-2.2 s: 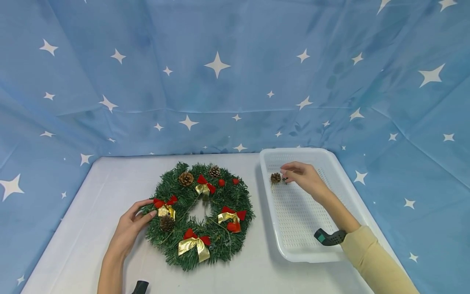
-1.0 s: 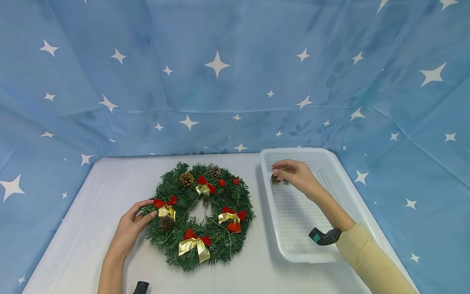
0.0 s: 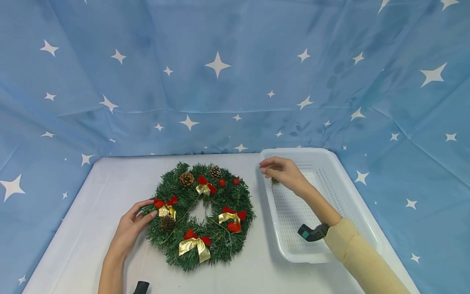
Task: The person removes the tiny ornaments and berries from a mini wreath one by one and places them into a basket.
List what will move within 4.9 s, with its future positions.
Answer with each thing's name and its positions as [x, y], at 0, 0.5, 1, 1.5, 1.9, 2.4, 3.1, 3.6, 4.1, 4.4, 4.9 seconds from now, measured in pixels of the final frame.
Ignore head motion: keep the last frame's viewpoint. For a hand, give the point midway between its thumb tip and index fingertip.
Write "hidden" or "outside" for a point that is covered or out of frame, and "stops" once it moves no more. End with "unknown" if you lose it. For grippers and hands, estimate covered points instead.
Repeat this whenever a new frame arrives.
right hand: [265, 168] [258, 166] [252, 164] [247, 164] [243, 164] [236, 166] [228, 166] [223, 167] [218, 169] stops

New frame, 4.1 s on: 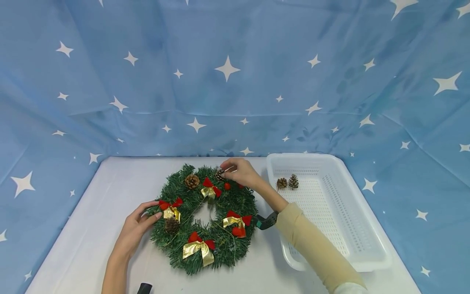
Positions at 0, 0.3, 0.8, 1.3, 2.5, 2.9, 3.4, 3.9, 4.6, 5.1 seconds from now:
small white-tipped pine cone: [220, 175] [220, 174] [220, 174] [221, 173] [233, 173] [239, 173] [246, 172] [256, 168] [271, 168] [283, 169]
right hand: [224, 172] [222, 173] [222, 174] [223, 173] [237, 170] [241, 170] [250, 170] [259, 166] [276, 165] [289, 166]

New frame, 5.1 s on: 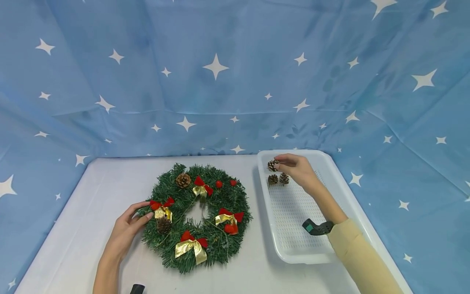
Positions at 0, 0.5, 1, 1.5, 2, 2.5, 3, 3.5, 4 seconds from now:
small white-tipped pine cone: [273, 166] [281, 168] [290, 170] [293, 170] [294, 172] [293, 173] [294, 174] [295, 177] [295, 178]
right hand: [279, 163] [288, 165] [298, 168] [301, 168] [300, 169] [298, 170] [299, 171] [300, 173] [299, 175]

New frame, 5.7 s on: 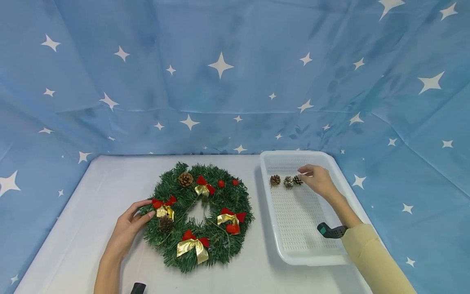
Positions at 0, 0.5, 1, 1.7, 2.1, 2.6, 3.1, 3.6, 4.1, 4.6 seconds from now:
right hand: [302, 173] [297, 174] [286, 175] [274, 177] [265, 179] [254, 180] [246, 180] [238, 179] [232, 179] [223, 180]

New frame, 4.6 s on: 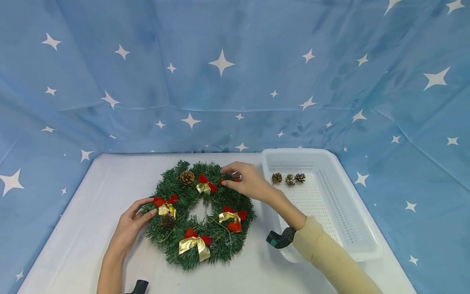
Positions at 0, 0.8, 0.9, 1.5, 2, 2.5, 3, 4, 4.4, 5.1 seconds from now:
right hand: [224, 178] [214, 178] [213, 177] [204, 176] [198, 176] [191, 176] [189, 176] [187, 177] [186, 176] [189, 172]

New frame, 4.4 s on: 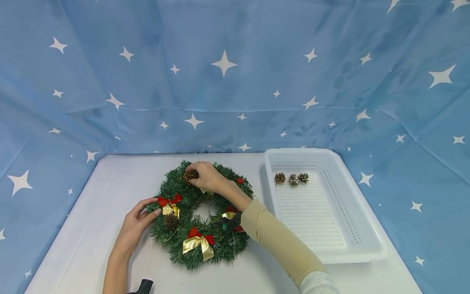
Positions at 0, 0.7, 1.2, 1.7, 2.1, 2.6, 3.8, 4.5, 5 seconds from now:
larger brown pine cone: [190, 176] [192, 171] [199, 168] [209, 166] [215, 167] [223, 167] [245, 168] [261, 169] [274, 169]
right hand: [190, 176] [192, 172] [199, 167] [209, 166] [215, 167] [225, 166] [249, 167] [265, 168] [279, 168]

